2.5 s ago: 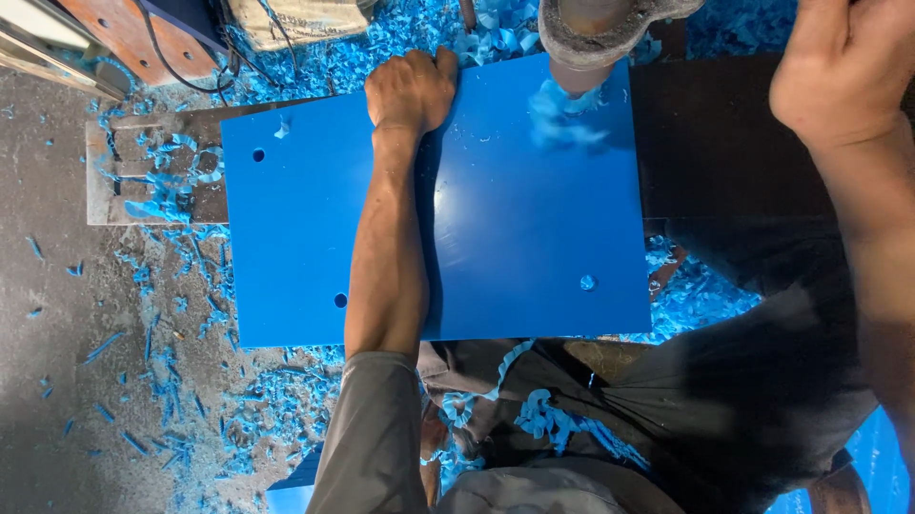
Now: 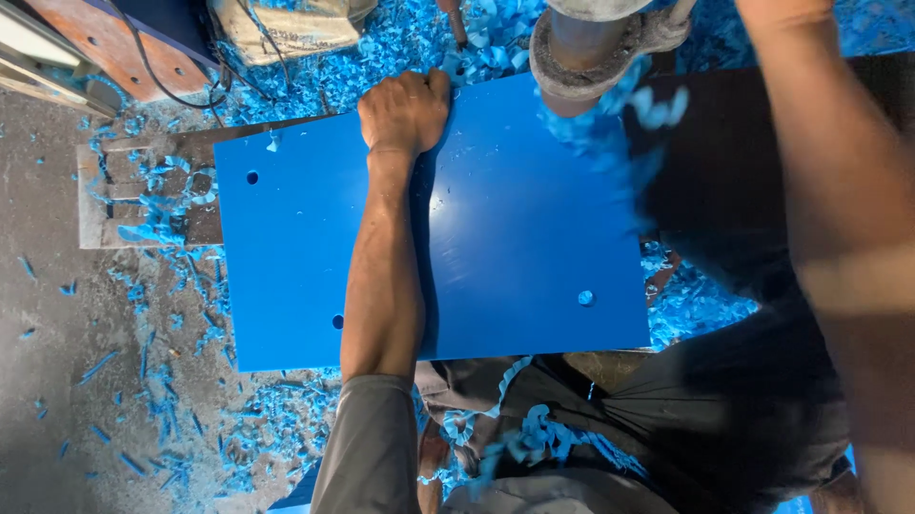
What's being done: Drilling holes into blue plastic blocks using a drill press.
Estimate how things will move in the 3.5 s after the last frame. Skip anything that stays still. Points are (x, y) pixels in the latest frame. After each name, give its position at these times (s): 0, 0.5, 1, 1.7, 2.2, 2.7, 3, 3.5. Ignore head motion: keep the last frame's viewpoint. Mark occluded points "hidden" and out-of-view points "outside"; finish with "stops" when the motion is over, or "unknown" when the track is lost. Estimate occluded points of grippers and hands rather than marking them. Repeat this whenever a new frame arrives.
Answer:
clump of blue plastic shavings: hidden (585, 131) (597, 388) hidden hidden hidden hidden hidden
clump of blue plastic shavings: hidden hidden hidden (565, 121) (539, 437) (585, 440) stops

